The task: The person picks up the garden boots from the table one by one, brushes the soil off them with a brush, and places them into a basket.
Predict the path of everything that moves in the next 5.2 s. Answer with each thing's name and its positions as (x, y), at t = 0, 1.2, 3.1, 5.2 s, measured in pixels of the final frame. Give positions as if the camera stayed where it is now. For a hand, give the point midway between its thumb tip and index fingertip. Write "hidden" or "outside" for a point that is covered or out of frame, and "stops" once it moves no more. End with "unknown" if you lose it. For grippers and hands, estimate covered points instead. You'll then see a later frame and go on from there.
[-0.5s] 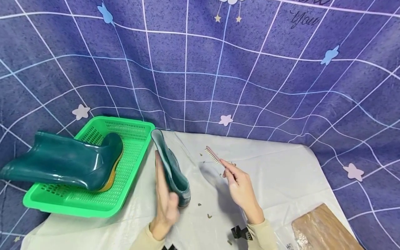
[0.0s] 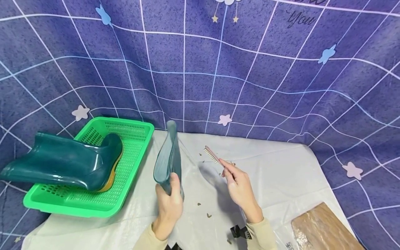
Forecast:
dark green rubber boot: (169, 162) (145, 158) hidden hidden
small pink brush: (215, 157) (222, 165) (231, 179) (234, 180)
left hand: (170, 169) (119, 154) unknown
right hand: (218, 164) (226, 173) (235, 186) (237, 185)

